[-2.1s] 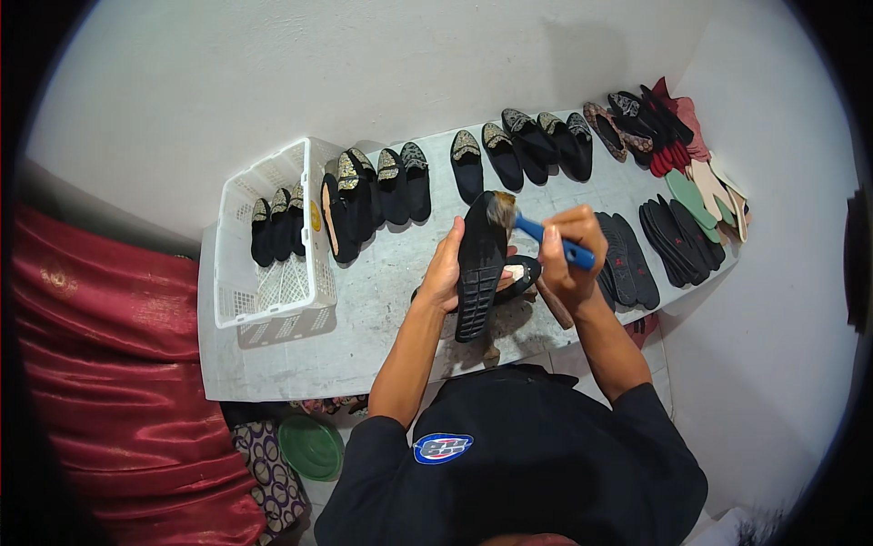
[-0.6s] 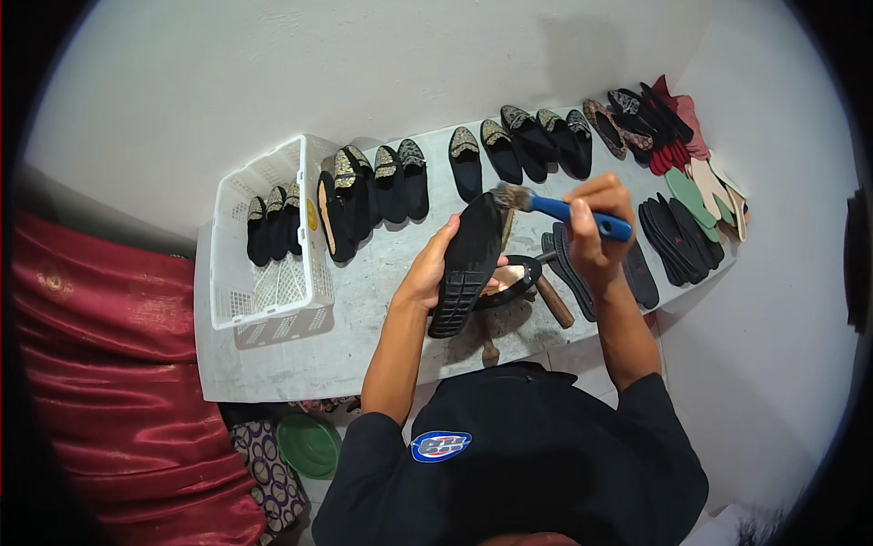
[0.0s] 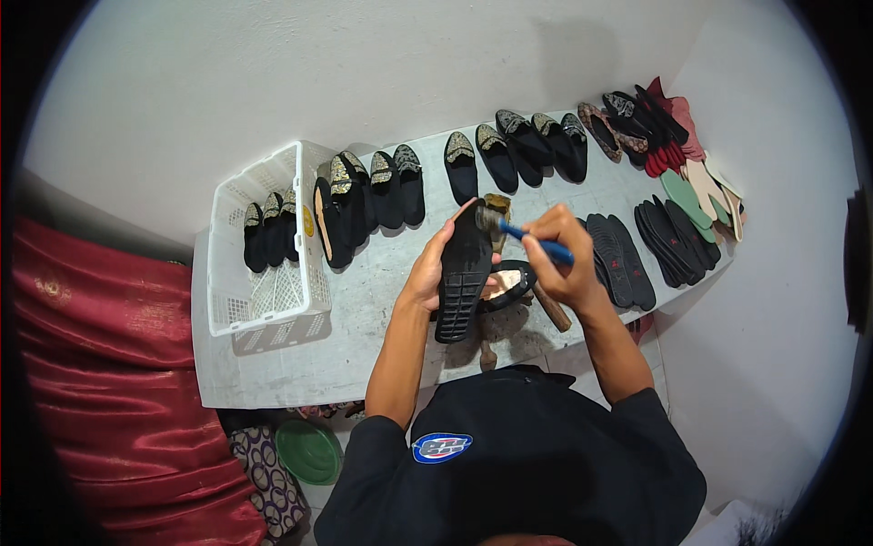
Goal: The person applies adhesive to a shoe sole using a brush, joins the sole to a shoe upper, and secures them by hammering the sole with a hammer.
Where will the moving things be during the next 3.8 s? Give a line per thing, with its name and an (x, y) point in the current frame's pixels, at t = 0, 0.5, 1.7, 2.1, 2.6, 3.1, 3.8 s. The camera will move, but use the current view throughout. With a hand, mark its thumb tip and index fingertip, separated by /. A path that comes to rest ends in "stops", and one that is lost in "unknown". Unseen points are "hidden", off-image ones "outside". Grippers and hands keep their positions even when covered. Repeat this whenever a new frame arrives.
blue-handled glue brush: (522, 236) (517, 254) (513, 254) (512, 261) (536, 257) (543, 237) (538, 259)
left hand: (447, 221)/(483, 222) (451, 223)/(482, 227) (423, 206)/(483, 202) (423, 208)/(483, 205) (427, 213)/(479, 205) (428, 208)/(485, 207) (418, 201)/(472, 192)
right hand: (529, 240)/(536, 237) (525, 250)/(532, 251) (528, 253)/(533, 257) (530, 257)/(535, 260) (550, 248)/(554, 253) (552, 237)/(558, 241) (553, 257)/(557, 259)

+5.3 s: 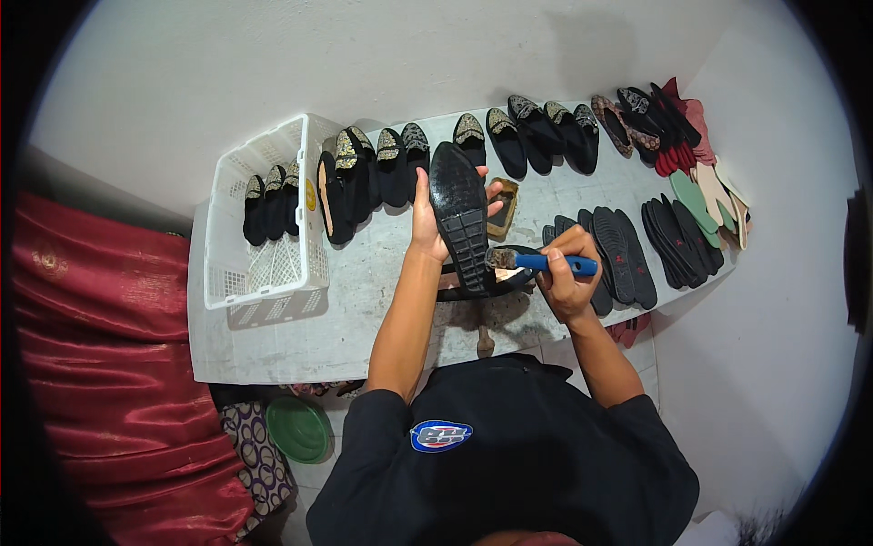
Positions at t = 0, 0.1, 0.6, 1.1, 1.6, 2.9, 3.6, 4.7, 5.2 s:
black rubber shoe sole: (460, 218) (459, 217) (475, 213) (477, 210) (479, 211) (469, 199) (458, 196) (443, 185) (435, 191)
blue-handled glue brush: (537, 262) (534, 262) (539, 240) (537, 247) (530, 248) (520, 282) (528, 253) (519, 272) (516, 278)
left hand: (411, 168)/(473, 161) (408, 169)/(472, 161) (439, 204)/(495, 205) (446, 200)/(495, 208) (447, 196)/(485, 193) (437, 177)/(485, 185) (425, 173)/(476, 176) (404, 176)/(460, 165) (390, 182)/(442, 163)
right hand: (554, 251)/(557, 259) (549, 252)/(552, 259) (552, 236)/(554, 241) (548, 241)/(551, 246) (542, 238)/(545, 245) (528, 278)/(534, 281) (530, 260)/(538, 264) (527, 274)/(532, 277) (529, 277)/(534, 279)

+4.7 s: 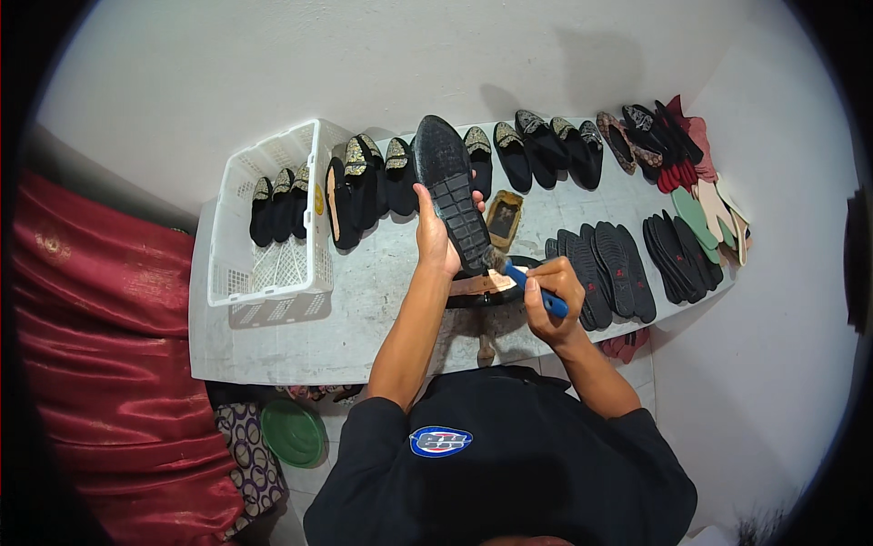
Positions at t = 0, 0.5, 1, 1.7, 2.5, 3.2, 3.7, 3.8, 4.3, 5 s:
black rubber shoe sole: (450, 194) (442, 200) (450, 200) (445, 198) (463, 232) (467, 240) (474, 241) (477, 240) (492, 228) (489, 234)
blue-handled glue brush: (522, 280) (519, 286) (538, 265) (526, 263) (526, 198) (516, 206) stops
left hand: (413, 184)/(467, 175) (398, 189)/(450, 173) (412, 188)/(466, 180) (407, 194)/(461, 184) (431, 216)/(474, 222) (439, 225)/(479, 236) (445, 224)/(489, 237) (447, 225)/(490, 237) (492, 259)/(489, 218) (442, 256)/(448, 247)
right hand: (530, 281)/(534, 284) (532, 284)/(536, 286) (550, 264)/(552, 268) (543, 249)/(548, 258) (529, 186)/(534, 187) (521, 189)/(525, 195) (532, 186)/(535, 191) (522, 174)/(523, 181) (505, 161)/(521, 183) (535, 179)/(534, 193)

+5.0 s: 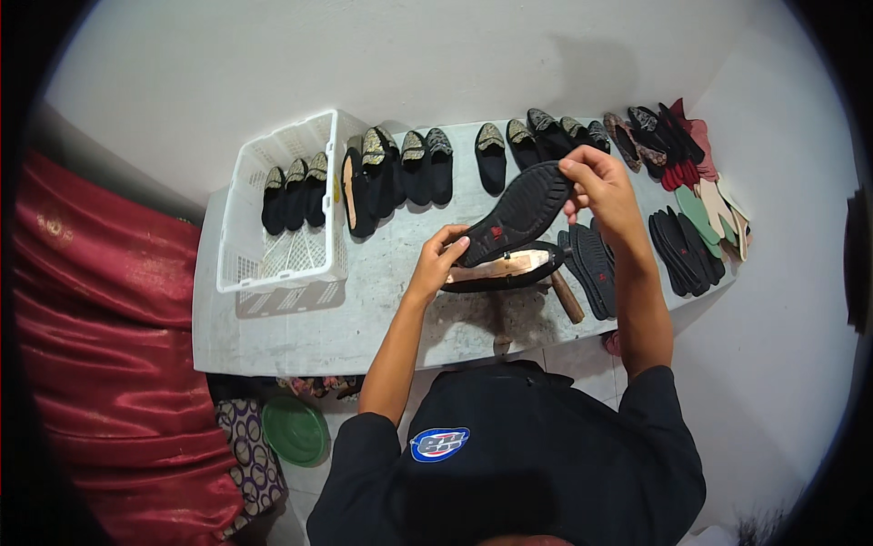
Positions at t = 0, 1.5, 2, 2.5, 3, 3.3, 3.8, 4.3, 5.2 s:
black rubber shoe sole: (516, 216) (498, 264) (499, 265) (499, 265) (498, 264) (498, 261) (502, 258) stops
wooden-handled hammer: (563, 292) (563, 292) (563, 292) (563, 292) (563, 292) (563, 292) (563, 292) (563, 292) (606, 254)
left hand: (467, 240)/(471, 232) (453, 296)/(442, 259) (456, 302)/(452, 256) (455, 300)/(451, 258) (452, 295)/(450, 255) (451, 290)/(452, 250) (460, 289)/(456, 235) (489, 299)/(489, 238) (493, 287)/(487, 241)
right hand: (564, 162)/(562, 175) (561, 240)/(568, 243) (544, 268)/(544, 233) (548, 285)/(541, 236) (545, 285)/(540, 237) (545, 285)/(542, 238) (544, 283)/(543, 237) (561, 273)/(572, 249) (592, 269)/(597, 271)

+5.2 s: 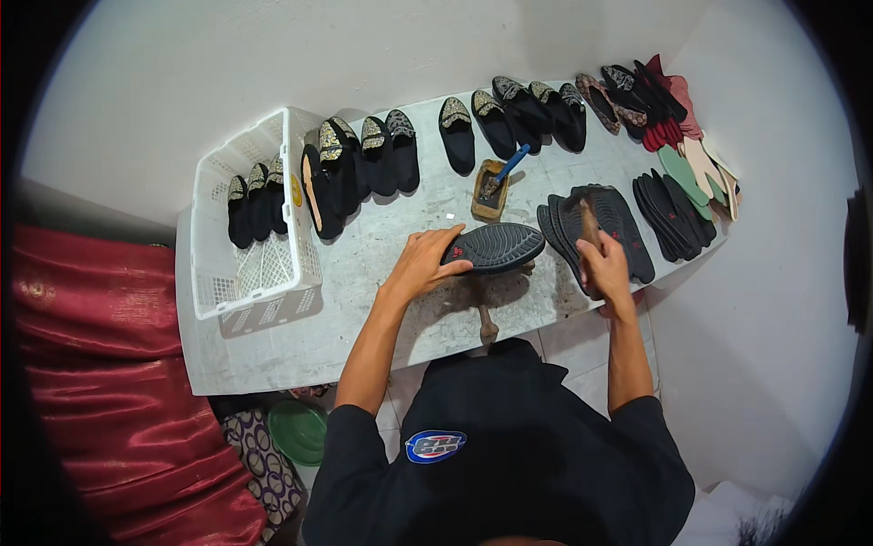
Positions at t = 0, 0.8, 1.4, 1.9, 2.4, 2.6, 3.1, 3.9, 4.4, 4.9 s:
wooden-handled hammer: (591, 233) (553, 258) (558, 256) (557, 248) (553, 244) (565, 227) (552, 222) (523, 217) (519, 213) (536, 224)
left hand: (472, 279)/(459, 230) (443, 253)/(426, 243) (442, 251)/(428, 247) (441, 252)/(425, 250) (443, 254)/(426, 250) (442, 255)/(426, 251) (445, 256)/(427, 251) (446, 256)/(428, 252) (449, 257)/(431, 254) (468, 257)/(450, 253)
right hand: (576, 249)/(582, 250) (548, 279)/(562, 287) (550, 274)/(565, 281) (554, 270)/(570, 276) (547, 261)/(564, 267) (550, 249)/(563, 259) (538, 249)/(554, 257) (519, 241)/(537, 252) (515, 243)/(533, 255) (526, 253)/(540, 258)

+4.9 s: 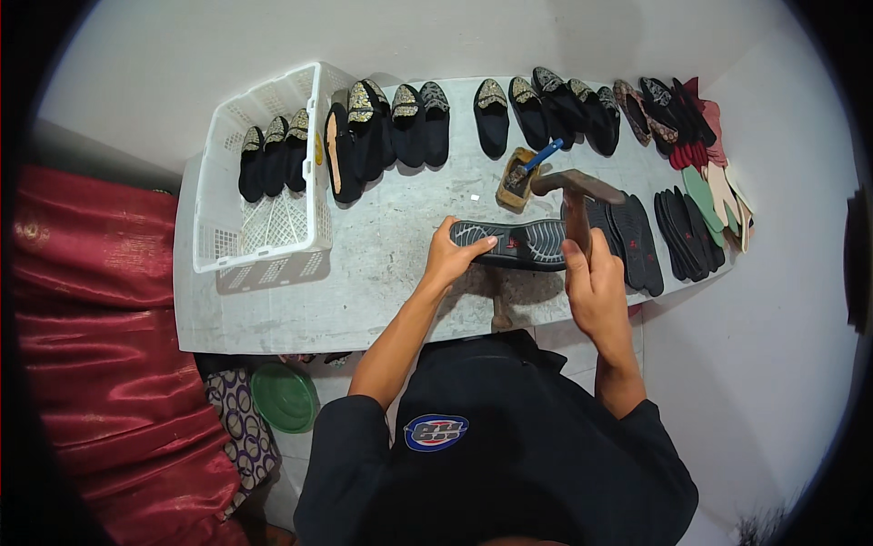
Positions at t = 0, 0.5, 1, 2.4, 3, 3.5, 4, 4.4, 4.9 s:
black rubber shoe sole: (517, 242) (533, 243) (542, 240) (549, 241) (560, 239) stops
black shoe upper with tan underside: (517, 263) (532, 265) (538, 262) (544, 261) (552, 259) (571, 259) stops
wooden-handled hammer: (577, 220) (603, 229) (572, 249) (573, 247) (564, 249) (555, 251) (552, 248) (545, 254) (539, 252)
left hand: (493, 241)/(474, 234) (509, 242)/(488, 232) (495, 257)/(488, 218) (510, 266)/(504, 223) (512, 269)/(509, 225) stops
right hand: (563, 247)/(573, 255) (585, 254)/(591, 266) (566, 266)/(574, 277) (562, 269)/(572, 275) (558, 264)/(570, 271) (548, 272)/(561, 273) (547, 266)/(557, 276) (538, 272)/(552, 275) (534, 274)/(550, 281)

